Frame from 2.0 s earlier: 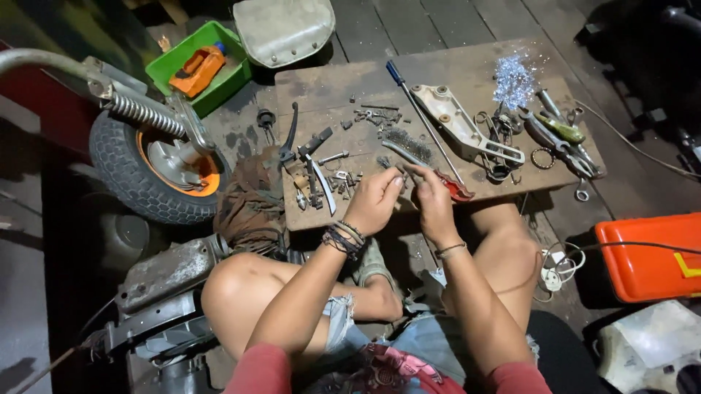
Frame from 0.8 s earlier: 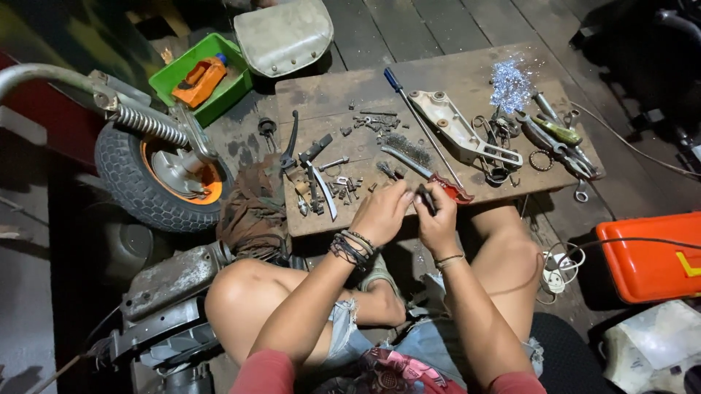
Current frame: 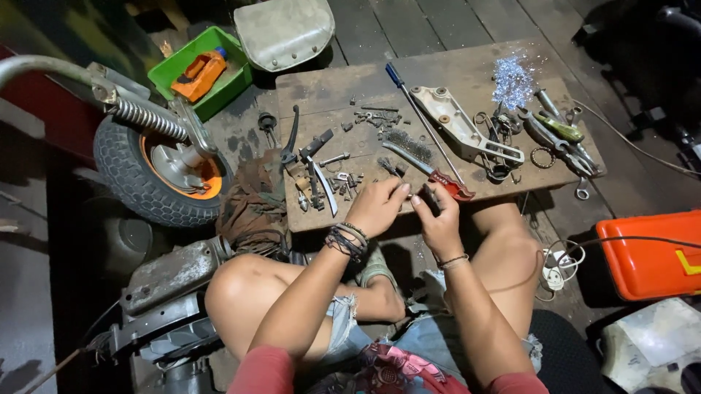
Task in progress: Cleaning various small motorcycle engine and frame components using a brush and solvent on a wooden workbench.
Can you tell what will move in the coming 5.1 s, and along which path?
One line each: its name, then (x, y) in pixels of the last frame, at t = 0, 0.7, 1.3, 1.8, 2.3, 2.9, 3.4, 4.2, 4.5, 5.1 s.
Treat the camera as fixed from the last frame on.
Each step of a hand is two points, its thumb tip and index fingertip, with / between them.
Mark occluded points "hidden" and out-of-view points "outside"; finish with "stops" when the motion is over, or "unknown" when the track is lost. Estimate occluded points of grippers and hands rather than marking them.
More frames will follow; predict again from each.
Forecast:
small metal bolt-like part: (410, 196) (403, 183) (411, 188) (404, 183) (411, 191) (405, 183) (413, 184) (405, 183) stops
folded dark sandpaper piece: (432, 201) (418, 186) (419, 183) (423, 185) (417, 188) (425, 187) (421, 185) (416, 178) (414, 176) (421, 183)
left hand: (405, 190)/(397, 204) (395, 180)/(400, 182) (404, 184)/(413, 190) (398, 184)/(405, 189) (403, 185)/(412, 189) (400, 181)/(408, 190) (407, 185)/(412, 191) (396, 178)/(404, 188) stops
right hand: (414, 200)/(417, 198) (418, 196)/(409, 169) (429, 190)/(410, 169) (429, 200)/(412, 169) (421, 200)/(405, 170) (435, 209)/(416, 165) (418, 195)/(407, 162) (428, 184)/(408, 163) (422, 192)/(402, 159) (428, 202)/(413, 161)

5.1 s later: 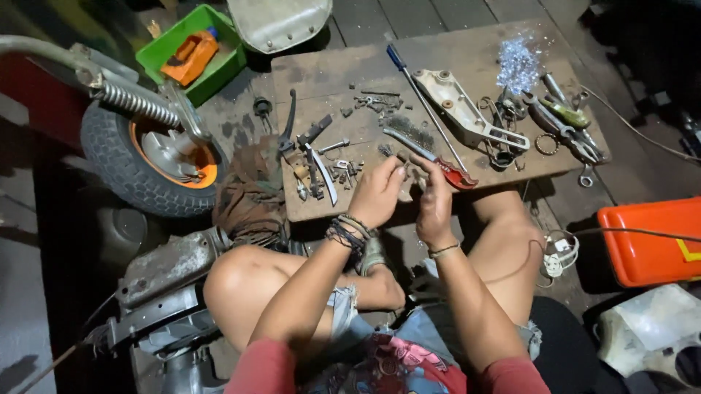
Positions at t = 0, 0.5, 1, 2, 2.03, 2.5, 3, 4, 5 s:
right hand: (429, 198)/(413, 155) (416, 192)/(400, 157) (427, 185)/(414, 155) (419, 180)/(410, 159) (422, 183)/(412, 158) (442, 192)/(415, 157) (425, 198)/(402, 159) (422, 186)/(402, 152) (420, 181)/(410, 164)

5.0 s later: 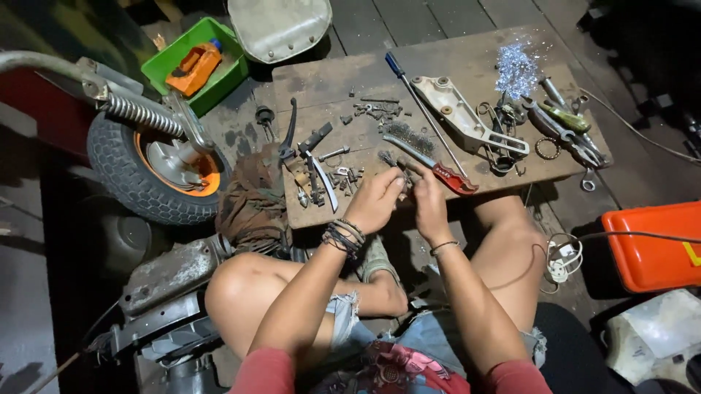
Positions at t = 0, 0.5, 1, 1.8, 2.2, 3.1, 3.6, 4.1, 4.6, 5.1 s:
folded dark sandpaper piece: (413, 176) (414, 184) (429, 190) (428, 195) (429, 190) (424, 186) (410, 185) (415, 184) (424, 182) (419, 177)
right hand: (419, 182)/(410, 165) (427, 186)/(409, 172) (415, 197)/(413, 167) (413, 189)/(413, 189) (413, 188)/(413, 191) (417, 185)/(409, 195) (421, 179)/(411, 202) (429, 182)/(414, 211) (433, 174)/(419, 178) (418, 179)/(425, 173)

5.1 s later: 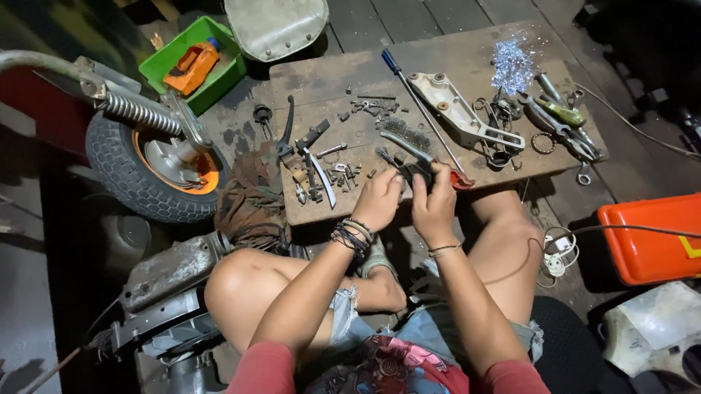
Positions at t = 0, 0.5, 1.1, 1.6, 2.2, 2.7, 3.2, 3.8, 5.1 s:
right hand: (417, 176)/(424, 170) (414, 183)/(418, 177) (413, 180)/(415, 176) (417, 180)/(414, 178) (417, 185)/(413, 179) (422, 183)/(424, 171) (411, 178)/(411, 165) (420, 186)/(414, 166) (420, 191)/(417, 165)

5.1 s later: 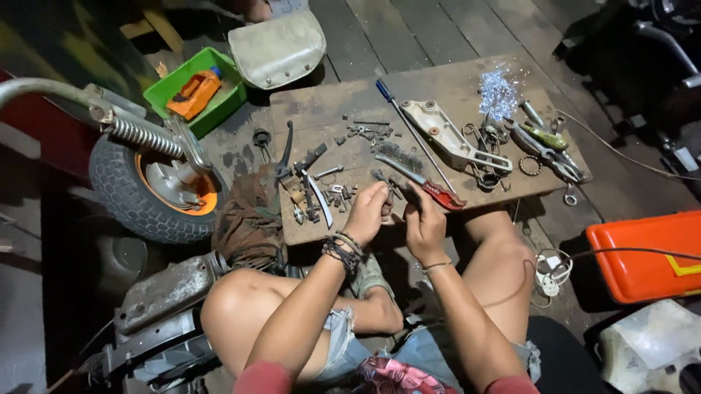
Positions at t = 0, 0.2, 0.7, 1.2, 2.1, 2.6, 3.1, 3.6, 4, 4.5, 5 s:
left hand: (384, 186)/(390, 198) (389, 193)/(397, 190) (377, 185)/(385, 197) (386, 190)/(392, 203) (380, 185)/(386, 198) (386, 190)/(391, 200) (391, 194)/(396, 203) (388, 191)/(392, 205) (390, 193)/(396, 203) (392, 198)/(399, 208) (387, 192)/(396, 200)
right hand: (413, 209)/(410, 185) (408, 203)/(404, 182) (404, 199)/(402, 183) (404, 200)/(398, 182) (408, 200)/(403, 190) (405, 197)/(402, 190) (406, 196)/(402, 191) (412, 197)/(407, 200) (406, 198)/(403, 199) (406, 198)/(405, 197) (402, 195)/(400, 185)

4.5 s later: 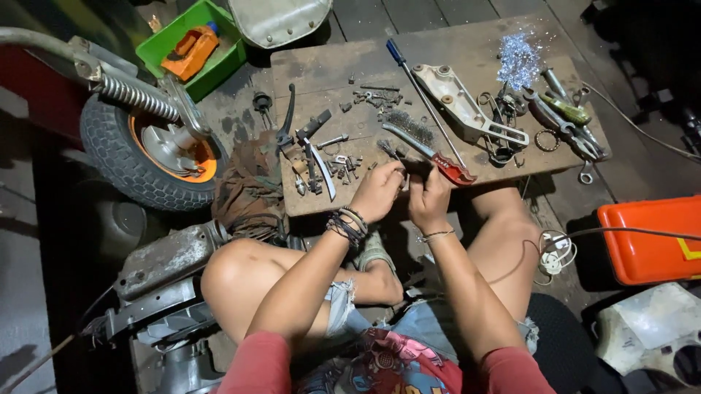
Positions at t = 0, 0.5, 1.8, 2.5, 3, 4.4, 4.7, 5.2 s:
small metal bolt-like part: (405, 178) (402, 178) (401, 148) (390, 154) (381, 144) (389, 158) (374, 149) (400, 158)
folded dark sandpaper piece: (417, 169) (412, 166) (400, 127) (390, 125) (375, 119) (392, 138) (393, 140) (402, 126)
left hand: (399, 174)/(406, 184) (394, 168)/(403, 176) (399, 143)/(408, 151) (383, 132)/(394, 134) (378, 138)/(383, 149) (378, 143)/(386, 150) (364, 133)/(374, 141) (392, 162)/(406, 159)
right hand: (414, 174)/(412, 173) (410, 171)/(408, 161) (410, 148)/(414, 145) (407, 145)/(401, 139) (392, 138)/(390, 124) (410, 156)/(402, 132) (414, 157)/(410, 141) (401, 143)/(406, 139)

